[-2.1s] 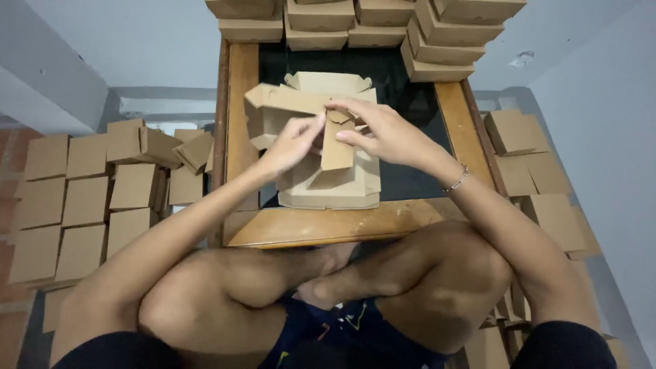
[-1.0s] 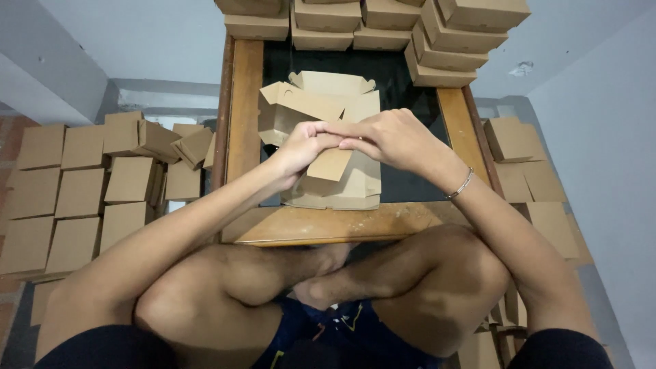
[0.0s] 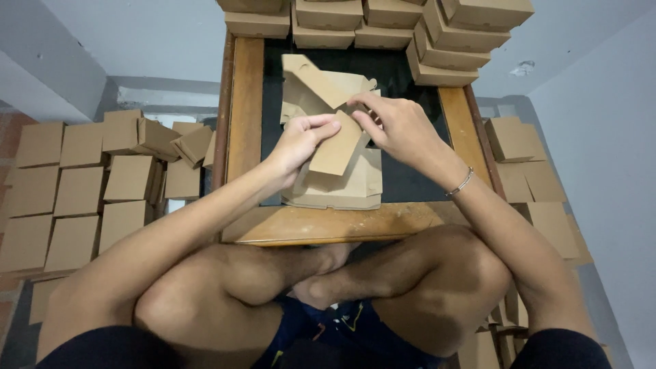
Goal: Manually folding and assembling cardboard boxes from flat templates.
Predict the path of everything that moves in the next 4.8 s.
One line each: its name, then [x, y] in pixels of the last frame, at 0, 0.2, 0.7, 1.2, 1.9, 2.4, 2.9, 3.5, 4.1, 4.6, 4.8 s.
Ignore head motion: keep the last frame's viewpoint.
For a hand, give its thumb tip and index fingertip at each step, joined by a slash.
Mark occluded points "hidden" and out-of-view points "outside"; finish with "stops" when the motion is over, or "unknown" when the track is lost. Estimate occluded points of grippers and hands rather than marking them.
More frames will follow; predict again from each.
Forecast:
brown cardboard clamshell box: [323, 121] [316, 125] [312, 124] [289, 92] [294, 111] [317, 127] [318, 126] [317, 119] [313, 125] stops
left hand: [336, 123]/[341, 121] [344, 127]/[349, 131] [334, 110]/[337, 115] [341, 125]/[332, 110] [337, 137]/[340, 136] [340, 126]/[336, 124] [346, 123]/[338, 118] [339, 120]/[334, 114] [333, 120]/[329, 113] [334, 122]/[328, 115] [340, 122]/[338, 119]
right hand: [358, 114]/[354, 105] [357, 110]/[351, 93] [340, 126]/[333, 102] [347, 105]/[352, 127] [354, 108]/[361, 111] [349, 114]/[357, 117] [353, 109]/[360, 113] [359, 99]/[357, 103] [345, 120]/[348, 114] [351, 120]/[354, 115] [346, 115]/[352, 117]

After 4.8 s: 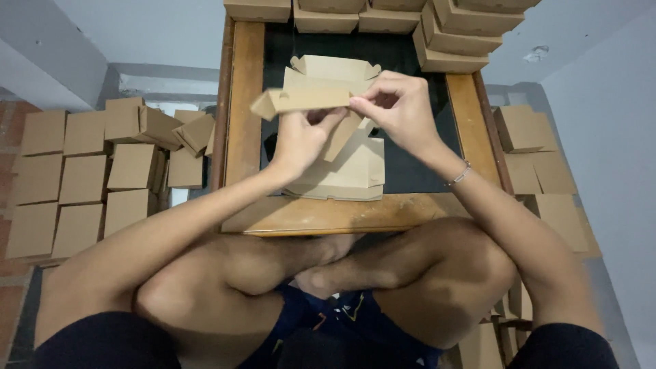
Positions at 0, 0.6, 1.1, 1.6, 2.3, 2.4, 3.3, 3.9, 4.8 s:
brown cardboard clamshell box: [316, 111] [300, 104] [305, 106] [316, 116] [311, 118] [310, 118] [310, 120] [309, 119] [302, 123]
left hand: [344, 110]/[342, 106] [327, 143]/[322, 156] [358, 158]/[337, 145] [355, 115]/[346, 84] [339, 95]/[340, 88] [339, 94]/[341, 89] [343, 99]/[345, 98] [340, 101]/[343, 90] [342, 107]/[347, 105]
right hand: [350, 102]/[356, 104] [335, 135]/[345, 110] [336, 123]/[345, 101] [351, 110]/[353, 55] [356, 93]/[352, 83] [357, 92]/[353, 82] [359, 93]/[354, 84] [354, 101]/[351, 86] [349, 111]/[359, 83]

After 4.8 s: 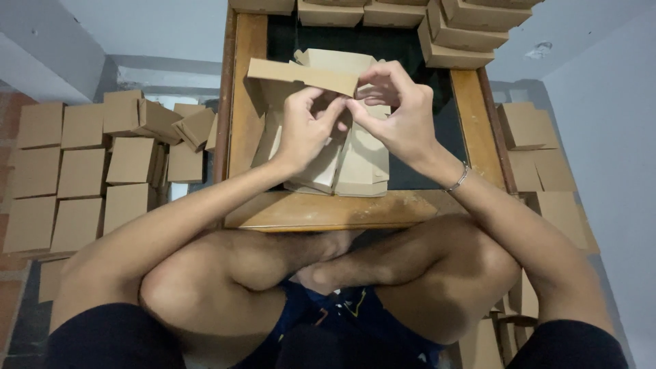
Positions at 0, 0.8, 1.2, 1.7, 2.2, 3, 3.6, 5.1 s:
brown cardboard clamshell box: [302, 119] [291, 96] [303, 74] [326, 79] [316, 84] [316, 107] stops
left hand: [344, 103]/[349, 101] [353, 103]/[350, 100] [349, 111]/[354, 104] [355, 111]/[353, 108] [371, 98]/[373, 92] [383, 100]/[380, 88] [385, 105]/[380, 95] [361, 99]/[370, 87]
right hand: [351, 107]/[362, 78] [349, 120]/[352, 71] [375, 90]/[390, 34] [385, 80]/[388, 51] [363, 77]/[370, 65] [376, 82]/[369, 83] [374, 86]/[369, 86] [385, 87]/[376, 78]

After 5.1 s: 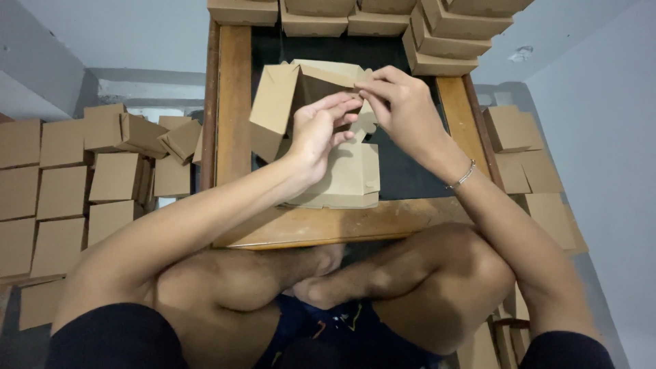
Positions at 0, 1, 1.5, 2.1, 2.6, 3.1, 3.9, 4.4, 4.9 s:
brown cardboard clamshell box: [303, 115] [303, 116] [302, 127] [323, 126] [321, 126] [317, 119] stops
left hand: [346, 106]/[354, 94] [342, 97]/[350, 89] [351, 103]/[347, 98] [350, 185]/[349, 175] [346, 170]/[350, 170] [344, 163]/[348, 164] [353, 158]/[352, 158] stops
right hand: [368, 94]/[359, 84] [361, 103]/[356, 95] [363, 96]/[353, 97] [356, 103]/[355, 106] [352, 104]/[355, 105] [350, 99]/[353, 100] [347, 93]/[354, 91] [348, 95]/[354, 93] [351, 98]/[357, 96]

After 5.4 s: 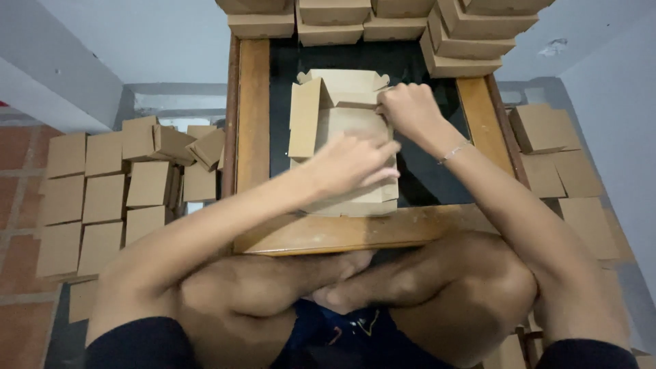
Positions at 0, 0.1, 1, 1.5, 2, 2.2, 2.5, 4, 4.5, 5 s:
brown cardboard clamshell box: [338, 125] [344, 120] [352, 116] [347, 118] [349, 115] [351, 113] [352, 107] [363, 119] stops
left hand: [392, 173]/[387, 151] [399, 161]/[400, 123] [332, 114]/[325, 73] [332, 106]/[332, 71] [335, 121]/[335, 66] [346, 140]/[337, 62] [349, 139]/[329, 62] [361, 150]/[370, 103] [361, 139]/[363, 95] [371, 152]/[367, 108]
right hand: [386, 109]/[390, 108] [393, 103]/[395, 102] [375, 79]/[372, 74] [375, 119]/[349, 74] [365, 123]/[355, 50] [395, 160]/[352, 68] [388, 151]/[365, 71] [402, 141]/[366, 60] [406, 142]/[373, 54] [393, 150]/[371, 56]

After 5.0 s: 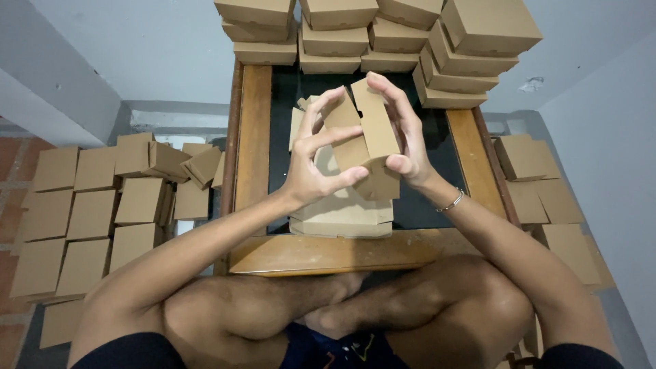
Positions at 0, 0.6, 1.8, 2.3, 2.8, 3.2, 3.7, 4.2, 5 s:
brown cardboard clamshell box: [363, 139] [358, 143] [341, 123] [341, 121] [343, 136] [343, 135] [349, 129] [398, 102] [427, 106]
left hand: [369, 171]/[366, 128] [331, 115]/[333, 108] [337, 135]/[314, 108] [326, 146]/[320, 111] [329, 172]/[324, 111] [329, 170]/[321, 109] [338, 160]/[321, 105] [388, 127]/[376, 90] [378, 124]/[378, 86]
right hand: [391, 171]/[370, 79] [379, 176]/[366, 81] [340, 165]/[357, 99] [368, 139]/[358, 107] [336, 160]/[326, 137] [355, 158]/[342, 136] [372, 154]/[371, 117] [427, 123]/[424, 102] [441, 127]/[436, 112]

